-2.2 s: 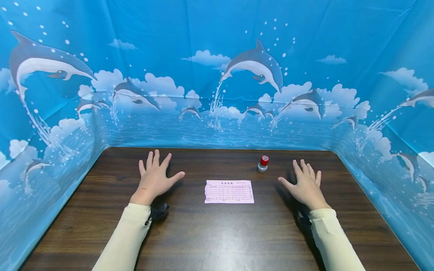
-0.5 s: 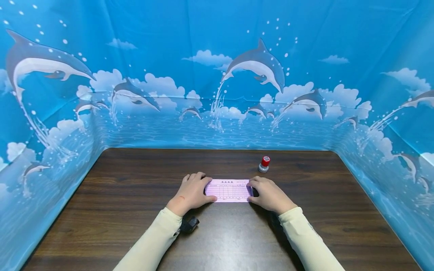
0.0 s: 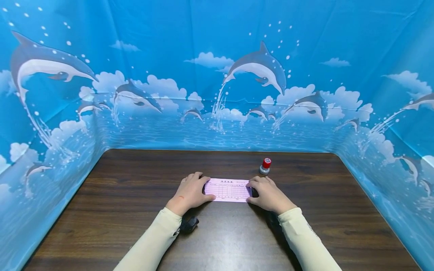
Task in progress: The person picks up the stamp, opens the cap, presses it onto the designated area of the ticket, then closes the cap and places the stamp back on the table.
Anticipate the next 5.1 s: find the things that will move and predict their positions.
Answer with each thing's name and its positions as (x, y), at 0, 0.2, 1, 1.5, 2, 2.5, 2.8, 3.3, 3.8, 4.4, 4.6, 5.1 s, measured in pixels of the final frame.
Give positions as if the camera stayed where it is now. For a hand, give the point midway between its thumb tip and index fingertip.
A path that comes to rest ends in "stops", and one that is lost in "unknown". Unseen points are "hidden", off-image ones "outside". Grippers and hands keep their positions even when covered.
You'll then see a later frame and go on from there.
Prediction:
red and grey stamp: (267, 164) (267, 164) (267, 164) (267, 165) (265, 162) (257, 163) (250, 167) (234, 175) (234, 175) (235, 175) stops
grey stamp cap: (264, 171) (264, 171) (264, 171) (264, 171) (260, 168) (250, 166) (241, 170) (224, 178) (223, 176) (224, 175) stops
left hand: (207, 188) (208, 188) (214, 184) (215, 185) (213, 182) (215, 179) (219, 177) (221, 177) stops
right hand: (241, 194) (247, 188) (264, 165) (263, 163) (261, 162) (256, 164) (248, 168) (233, 176) stops

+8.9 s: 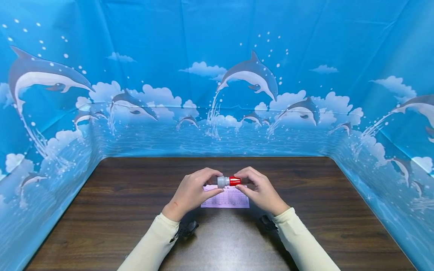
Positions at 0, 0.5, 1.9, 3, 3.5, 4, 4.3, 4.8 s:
red and grey stamp: (233, 181) (232, 180) (232, 181) (233, 181) (233, 181) (233, 182) (236, 177) (247, 170)
grey stamp cap: (220, 182) (220, 181) (220, 181) (221, 182) (220, 181) (220, 183) (212, 178) (192, 168)
left hand: (217, 184) (217, 182) (217, 183) (218, 184) (217, 183) (217, 185) (209, 179) (190, 168)
right hand: (230, 184) (229, 183) (229, 185) (229, 184) (229, 184) (228, 185) (234, 180) (245, 173)

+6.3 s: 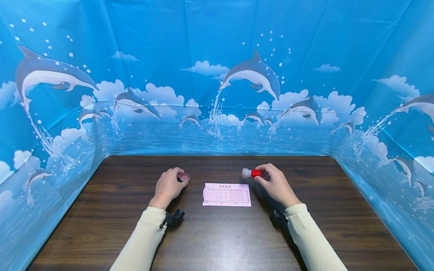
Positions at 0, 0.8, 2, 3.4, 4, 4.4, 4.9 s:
left hand: (180, 178) (179, 178) (209, 194) stops

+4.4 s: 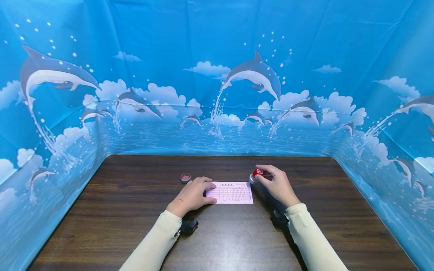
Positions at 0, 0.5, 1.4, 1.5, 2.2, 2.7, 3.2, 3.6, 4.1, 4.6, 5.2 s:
red and grey stamp: (256, 175) (256, 175) (254, 176) (254, 176) (251, 179) (248, 182) (247, 186) stops
right hand: (251, 172) (250, 174) (249, 175) (249, 175) (246, 178) (242, 182) (239, 186) stops

